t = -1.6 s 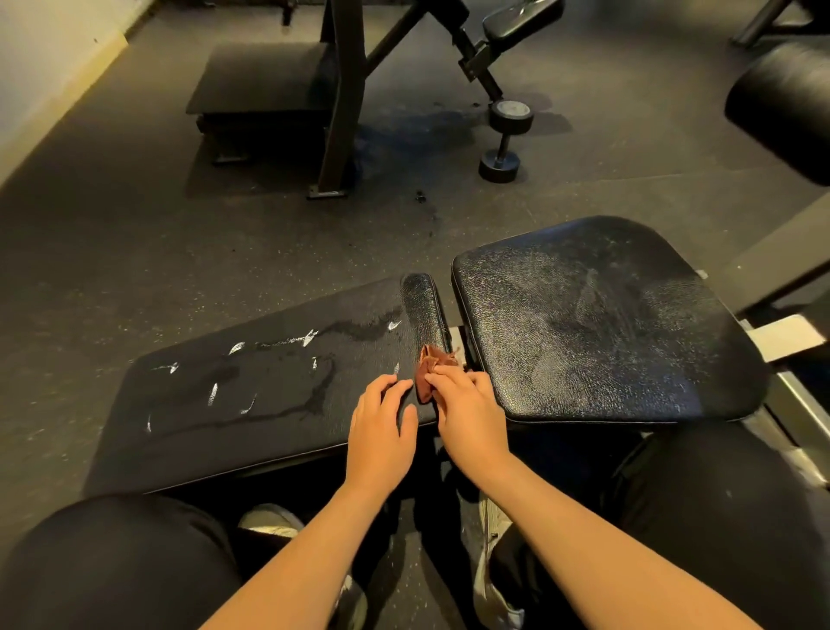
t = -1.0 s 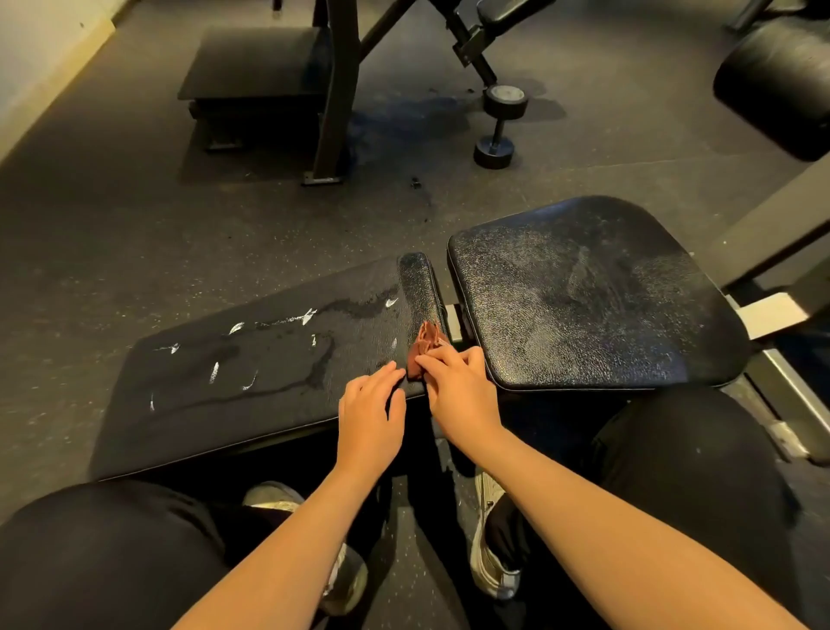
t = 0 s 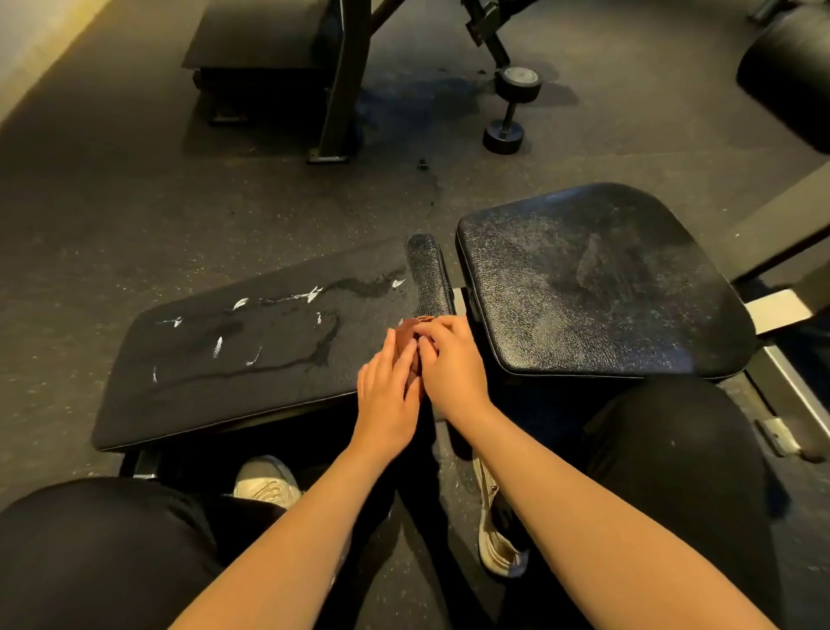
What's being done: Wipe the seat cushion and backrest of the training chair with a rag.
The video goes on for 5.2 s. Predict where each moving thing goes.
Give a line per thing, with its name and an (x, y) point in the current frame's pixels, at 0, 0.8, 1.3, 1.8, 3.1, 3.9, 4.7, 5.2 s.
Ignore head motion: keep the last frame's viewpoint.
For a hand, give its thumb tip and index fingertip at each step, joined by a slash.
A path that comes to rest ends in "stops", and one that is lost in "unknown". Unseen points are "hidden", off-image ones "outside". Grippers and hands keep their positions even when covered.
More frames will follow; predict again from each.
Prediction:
reddish-brown rag: (412, 335) (372, 350) (367, 356) (332, 340) (338, 357) (350, 360) (362, 348) (374, 345)
left hand: (414, 377)/(410, 339) (371, 383)/(374, 358) (370, 381)/(371, 356) (332, 352)/(334, 325) (338, 357)/(321, 322) (348, 360)/(334, 331) (337, 343)/(341, 329) (347, 349)/(353, 334)
right hand: (426, 337)/(417, 329) (423, 365)/(420, 343) (415, 369)/(413, 351) (345, 375)/(336, 338) (355, 347)/(351, 318) (371, 341)/(369, 314) (371, 372)/(364, 351) (376, 373)/(375, 351)

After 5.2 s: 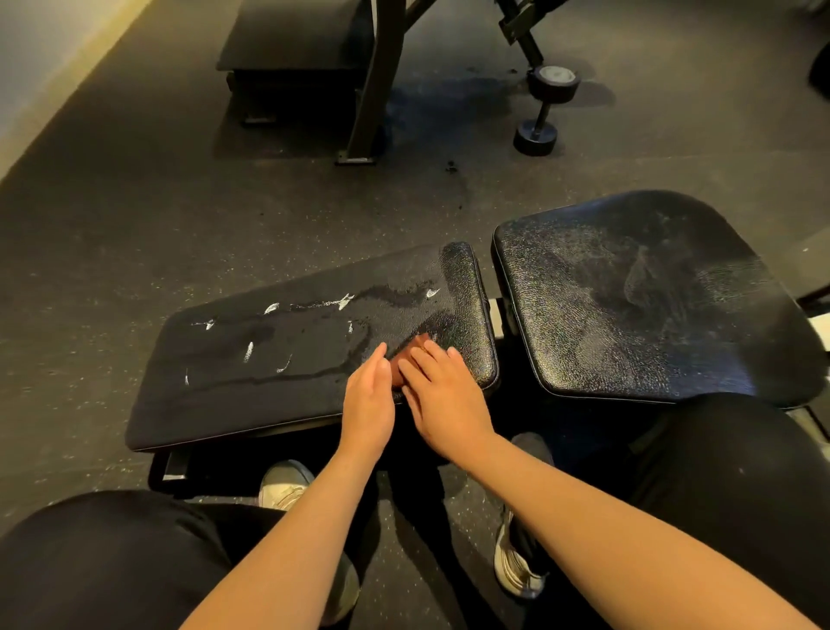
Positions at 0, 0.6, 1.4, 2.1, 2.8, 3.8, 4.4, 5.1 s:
reddish-brown rag: (407, 359) (423, 344) (408, 363) (435, 317) (412, 328) (426, 295) (417, 311) (406, 310)
left hand: (380, 362)/(385, 345) (389, 368)/(393, 351) (381, 357)/(388, 346) (382, 362)/(386, 344) (388, 320)/(402, 337) (389, 326)/(389, 310) (419, 311)/(419, 293) (395, 309)/(393, 289)
right hand: (409, 388)/(408, 365) (437, 361)/(432, 346) (424, 398)/(406, 365) (435, 336)/(438, 322) (423, 345)/(413, 329) (431, 307)/(435, 298) (448, 303)/(443, 292) (444, 304)/(444, 300)

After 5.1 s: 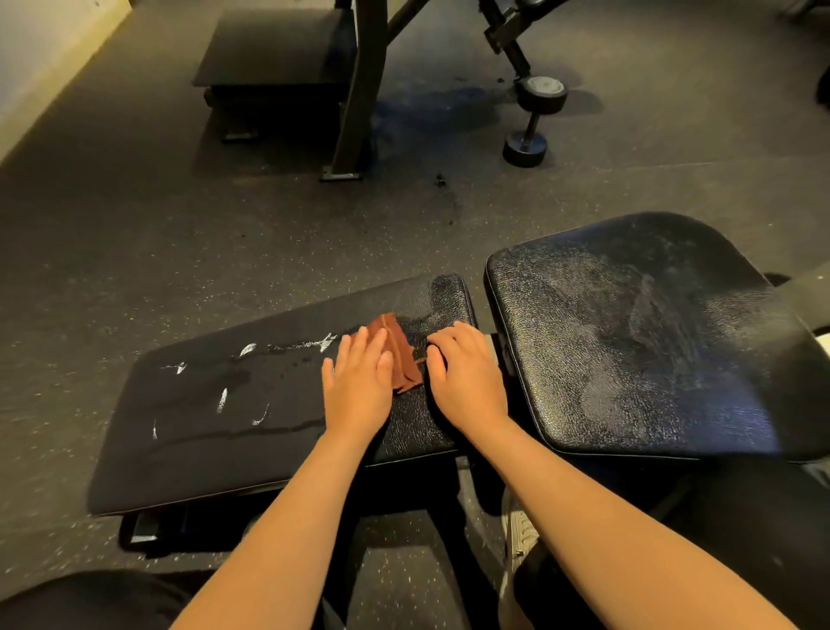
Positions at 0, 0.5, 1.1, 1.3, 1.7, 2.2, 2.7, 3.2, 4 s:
reddish-brown rag: (393, 352) (400, 364) (409, 332) (437, 303) (431, 282) (436, 273) (428, 294) (452, 307) (451, 288)
left hand: (381, 353)/(379, 328) (378, 357)/(385, 333) (379, 347)/(391, 340) (381, 351)/(383, 336) (375, 326)/(378, 316) (376, 312)/(379, 301) (397, 329)/(399, 315) (418, 333)/(422, 317) (420, 330)/(425, 315)
right hand: (435, 348)/(434, 341) (408, 370)/(404, 343) (397, 359)/(392, 341) (424, 335)/(423, 311) (423, 312)/(417, 292) (423, 297)/(417, 281) (421, 328)/(414, 309) (442, 334)/(438, 317) (441, 308)/(439, 282)

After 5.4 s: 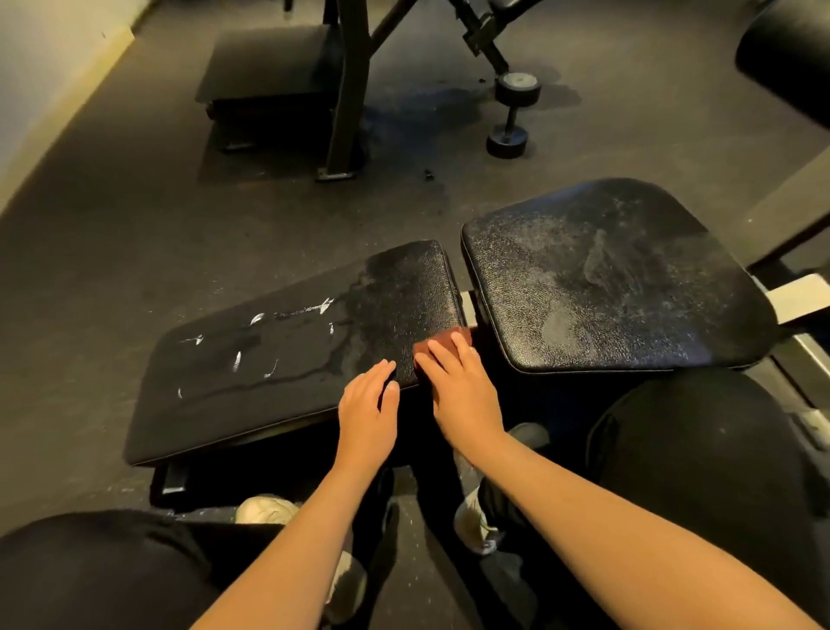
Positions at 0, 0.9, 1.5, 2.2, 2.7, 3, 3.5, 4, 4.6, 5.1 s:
reddish-brown rag: (440, 346) (361, 377) (345, 386) (318, 400) (282, 416) (296, 413) (290, 413) (300, 409) (335, 364) (327, 355)
left hand: (388, 382)/(391, 362) (367, 405)/(364, 377) (363, 408)/(356, 375) (339, 414)/(332, 384) (293, 424)/(285, 397) (313, 410)/(301, 391) (309, 413)/(298, 394) (313, 406)/(310, 384) (323, 370)/(329, 353) (295, 376)/(314, 371)
right hand: (439, 393)/(427, 357) (371, 378)/(364, 363) (371, 387)/(363, 368) (356, 394)/(350, 377) (351, 400)/(344, 384) (344, 401)/(335, 385) (349, 400)/(337, 384) (346, 406)/(337, 389) (345, 397)/(334, 361) (335, 388)/(333, 379)

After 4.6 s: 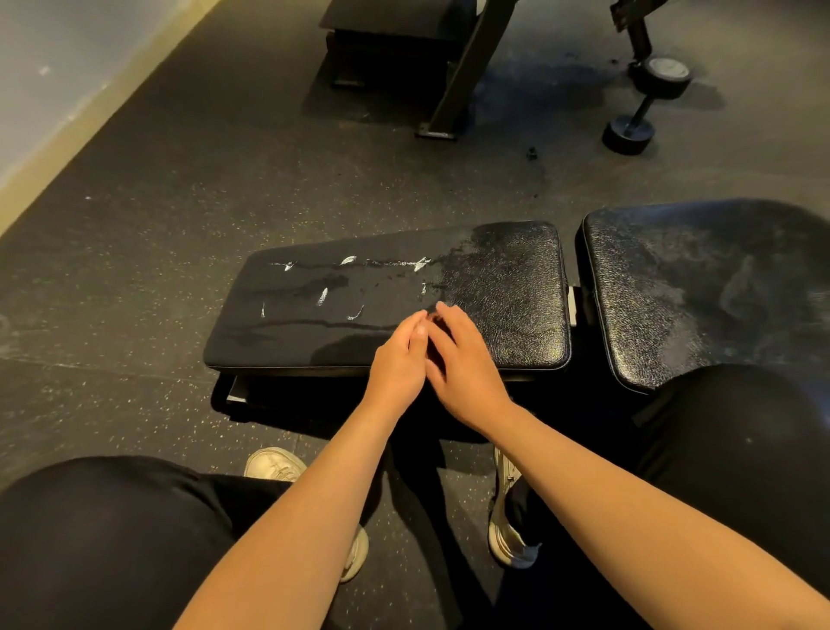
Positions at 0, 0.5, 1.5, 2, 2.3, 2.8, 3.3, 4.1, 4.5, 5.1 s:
reddish-brown rag: (429, 325) (421, 314) (400, 307) (399, 306) (414, 293) (401, 311) (400, 307) (406, 297) (404, 299) (361, 315)
left hand: (419, 328)/(425, 312) (387, 326)/(400, 326) (366, 309)/(379, 308) (369, 314)/(373, 303) (376, 318)/(379, 306) (375, 320)/(377, 307) (377, 317)/(377, 303) (375, 321)/(377, 308) (378, 324)/(380, 309) (338, 336)/(344, 326)
right hand: (431, 361)/(429, 322) (423, 348)/(420, 339) (403, 338)/(394, 321) (406, 337)/(394, 320) (418, 320)/(416, 309) (403, 344)/(395, 327) (409, 338)/(397, 319) (414, 326)/(409, 311) (407, 324)/(404, 313) (370, 345)/(360, 331)

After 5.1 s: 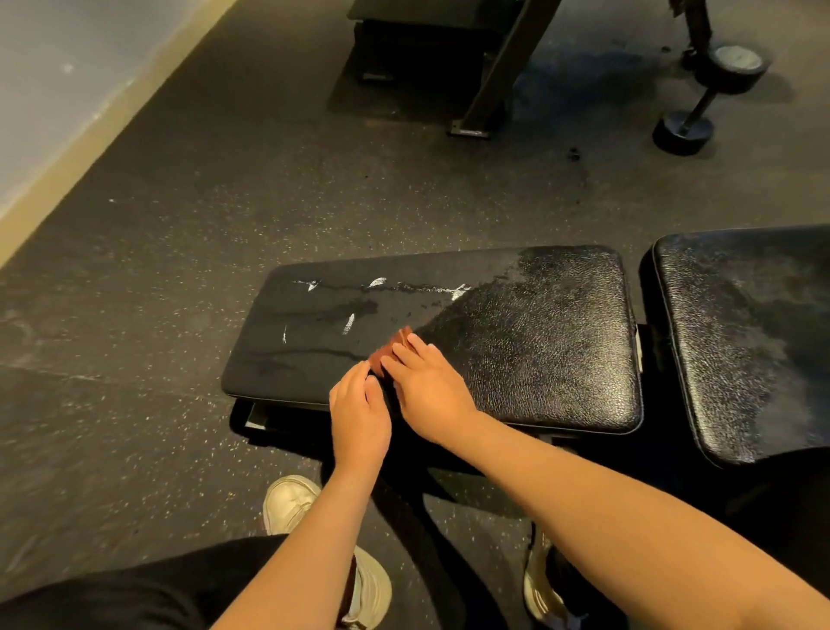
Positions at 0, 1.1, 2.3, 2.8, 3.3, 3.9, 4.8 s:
reddish-brown rag: (392, 352) (364, 370) (385, 360) (377, 351) (339, 373) (375, 368) (342, 353)
left hand: (366, 376)/(372, 362) (356, 370)/(353, 352) (382, 364)/(390, 341) (386, 356)/(399, 345) (346, 377)/(352, 355) (392, 384)/(401, 355) (321, 381)/(325, 368)
right hand: (402, 387)/(390, 369) (413, 375)/(409, 358) (422, 372)/(420, 351) (419, 376)/(412, 353) (411, 384)/(408, 362) (415, 389)/(404, 362) (361, 371)/(354, 367)

